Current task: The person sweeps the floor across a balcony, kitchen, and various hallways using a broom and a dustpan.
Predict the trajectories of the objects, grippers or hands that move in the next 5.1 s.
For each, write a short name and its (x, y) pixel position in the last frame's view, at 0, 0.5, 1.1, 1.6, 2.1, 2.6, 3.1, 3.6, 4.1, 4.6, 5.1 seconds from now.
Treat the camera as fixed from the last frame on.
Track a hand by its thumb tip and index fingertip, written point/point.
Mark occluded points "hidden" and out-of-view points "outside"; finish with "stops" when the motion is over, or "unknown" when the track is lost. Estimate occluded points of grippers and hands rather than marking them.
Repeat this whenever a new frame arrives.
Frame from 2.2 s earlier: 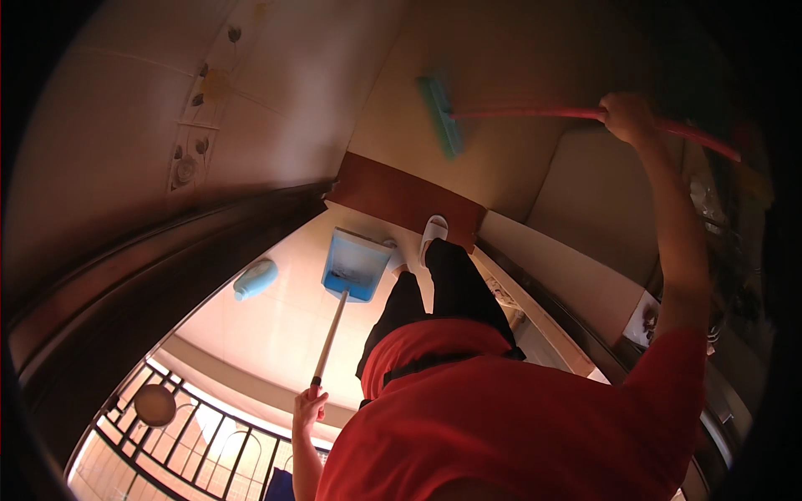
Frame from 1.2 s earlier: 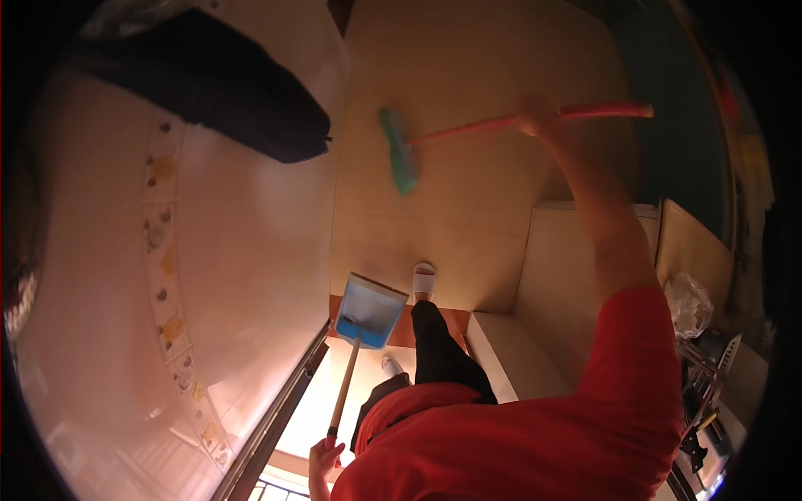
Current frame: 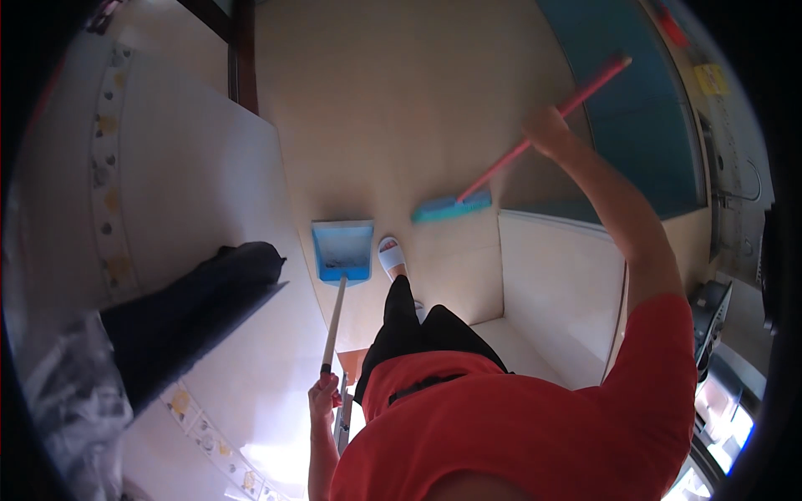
broom with red handle and green bristles: (511, 155) (468, 37) (438, 73) (546, 48) (371, 23) (438, 28) outside (400, 11) outside outside (487, 14)
blue long-handled dustpan: (343, 268) (339, 252) (366, 217) (369, 146) (340, 118) (313, 101) (308, 69) (315, 40) (333, 31) (340, 23) (330, 2)
left hand: (337, 379)/(337, 381) (344, 362)/(344, 367) (391, 331)/(392, 341) (366, 247)/(368, 252) (343, 183)/(344, 191) (321, 150)/(322, 158) (320, 107)/(320, 115) (333, 61)/(335, 67) (336, 49)/(339, 55) (335, 28)/(338, 36) (305, 15)/(307, 19)
right hand: (534, 134)/(536, 135) (509, 35)/(511, 32) (466, 65)/(470, 64) (592, 61)/(597, 63) (414, 21)/(418, 24) (494, 24)/(508, 29) outside (461, 9)/(466, 12) outside outside (544, 27)/(552, 38)

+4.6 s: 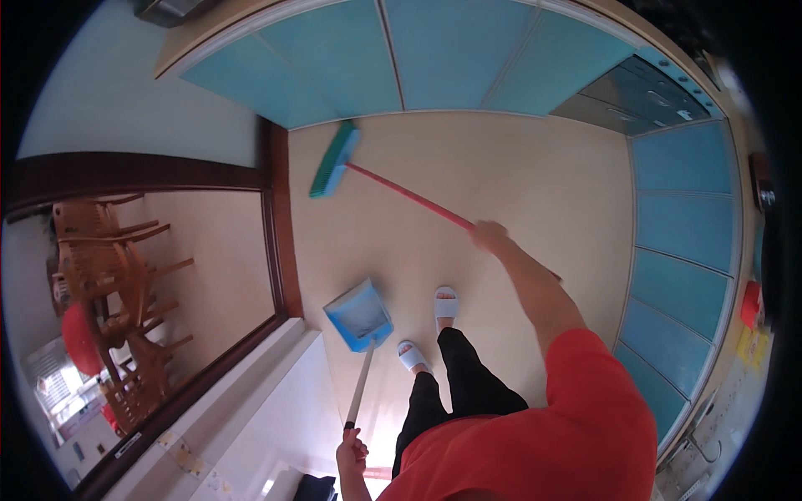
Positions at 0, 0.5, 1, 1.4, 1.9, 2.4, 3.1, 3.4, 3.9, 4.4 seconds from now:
broom with red handle and green bristles: (426, 203) (560, 318) (483, 218) (548, 233) (556, 326) (614, 231) (617, 259) (635, 244) (547, 373) (586, 370)
blue long-handled dustpan: (368, 333) (353, 302) (352, 259) (356, 245) (368, 248) (394, 248) (427, 248) (431, 239) (472, 241) (526, 242)
left hand: (354, 429)/(358, 429) (323, 387)/(327, 390) (290, 338)/(294, 343) (284, 310)/(288, 317) (298, 313)/(291, 322) (332, 326)/(326, 335) (343, 308)/(341, 320) (346, 298)/(346, 313) (394, 264)/(389, 283) (460, 248)/(451, 265)
right hand: (474, 234)/(481, 232) (597, 393)/(599, 398) (518, 254)/(529, 259) (553, 303)/(551, 315) (534, 404)/(521, 415) (594, 289)/(589, 293) (592, 335)/(585, 343) (615, 290)/(609, 297) (516, 448)/(505, 457) (546, 411)/(534, 416)

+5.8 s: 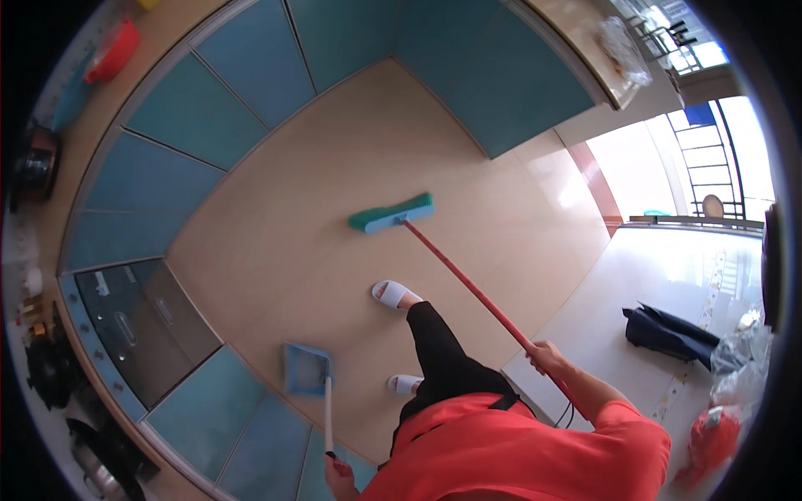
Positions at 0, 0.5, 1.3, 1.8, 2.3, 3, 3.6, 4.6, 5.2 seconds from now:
broom with red handle and green bristles: (474, 289) (517, 250) (415, 187) (318, 181) (322, 235) (324, 200) (321, 260) (397, 277) (339, 188)
blue long-handled dustpan: (320, 377) (324, 383) (312, 381) (305, 383) (318, 391) (308, 399) (323, 410) (324, 399) (320, 398)
left hand: (324, 453)/(332, 457) (325, 456)/(334, 461) (336, 462)/(346, 463) (358, 474)/(366, 475) (364, 480)/(374, 477) (372, 483)/(382, 477) (381, 484)/(391, 482) (372, 476)/(382, 474) (388, 476)/(397, 473)
right hand: (529, 342)/(531, 359) (519, 279)/(518, 296) (412, 204)/(412, 220) (307, 229)/(312, 221) (339, 275)/(348, 274) (317, 221)/(323, 228) (351, 286)/(365, 290) (477, 310)/(490, 317) (345, 221)/(348, 222)

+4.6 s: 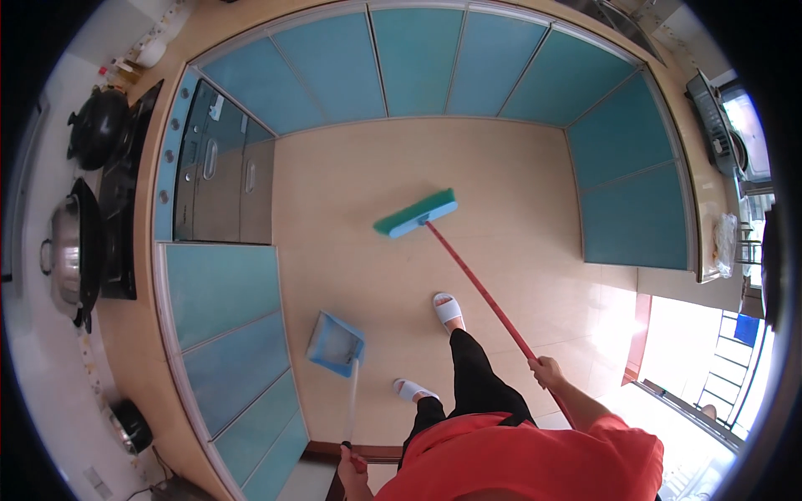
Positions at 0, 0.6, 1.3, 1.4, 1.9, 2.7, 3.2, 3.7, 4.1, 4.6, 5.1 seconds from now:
broom with red handle and green bristles: (486, 296) (477, 199) (431, 224) (450, 254) (522, 242) (471, 389) (546, 333) (482, 408) (445, 390) (429, 342) (478, 383)
blue long-handled dustpan: (347, 354) (344, 350) (364, 351) (363, 349) (355, 333) (350, 378) (349, 375) (345, 391) (335, 393) (332, 404) (340, 409)
left hand: (339, 447)/(349, 451) (360, 455)/(370, 457) (369, 455)/(379, 456) (364, 453)/(373, 455) (352, 445)/(361, 445) (325, 449)/(330, 452) (319, 458)/(324, 460) (324, 461)/(328, 462) (331, 464)/(334, 465) (333, 474)/(337, 477) (339, 474)/(345, 476)
right hand: (529, 358)/(533, 370) (464, 227)/(466, 229) (474, 277)/(485, 278) (499, 310)/(510, 310) (549, 289)/(554, 305) (488, 425)/(487, 438) (544, 349)/(541, 365) (485, 426)/(482, 440) (465, 420)/(469, 434) (474, 389)/(479, 386) (537, 426)/(548, 426)

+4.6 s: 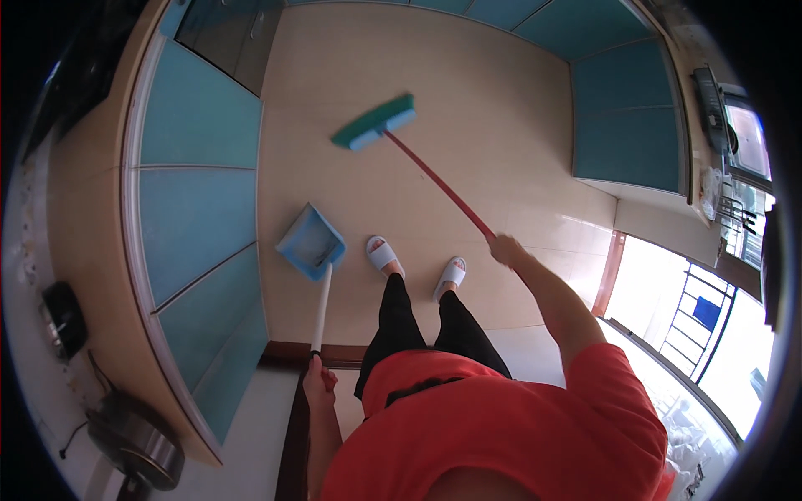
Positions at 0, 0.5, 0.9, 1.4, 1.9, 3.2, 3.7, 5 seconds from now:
broom with red handle and green bristles: (444, 187) (501, 233) (474, 214) (573, 221) (541, 187) (536, 267) (494, 312) (432, 304)
blue long-handled dustpan: (321, 254) (330, 261) (351, 278) (377, 274) (399, 229) (475, 226) (465, 230) (390, 218)
left hand: (314, 356)/(319, 361) (322, 357)/(329, 361) (347, 372)/(357, 377) (368, 362)/(377, 366) (350, 330)/(350, 339) (443, 228)/(432, 229) (440, 217)/(429, 220) (359, 206)/(348, 211)
right hand: (491, 245)/(494, 245) (564, 289)/(572, 295) (508, 230)/(519, 226) (619, 245)/(624, 248) (568, 239)/(568, 254) (523, 303)/(526, 300) (495, 371)/(494, 365) (413, 358)/(413, 359)

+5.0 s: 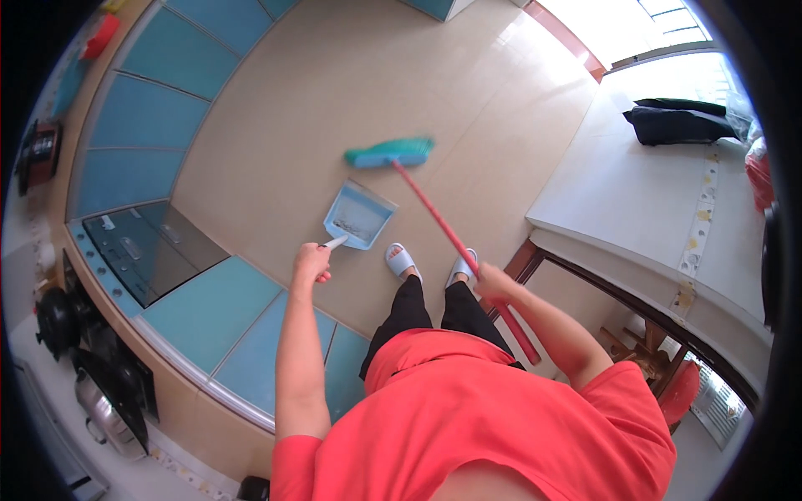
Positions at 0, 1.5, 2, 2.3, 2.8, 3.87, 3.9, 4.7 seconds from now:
broom with red handle and green bristles: (451, 235) (447, 309) (547, 208) (573, 155) (538, 242) (440, 276) (445, 283) (495, 351)
blue long-handled dustpan: (352, 227) (358, 272) (386, 272) (408, 272) (423, 284) (399, 354) (399, 354) (404, 358)
left hand: (325, 248)/(327, 256) (325, 312)/(327, 316) (355, 336)/(349, 332) (377, 352)/(369, 347) (397, 341)/(388, 336) (397, 390)/(399, 390) (396, 390)/(398, 391) (401, 400)/(401, 403)
right hand: (482, 286)/(485, 285) (502, 348)/(503, 343) (574, 257)/(575, 257) (571, 176)/(574, 181) (556, 286)/(559, 284) (467, 296)/(468, 289) (472, 304)/(474, 297) (546, 378)/(547, 371)

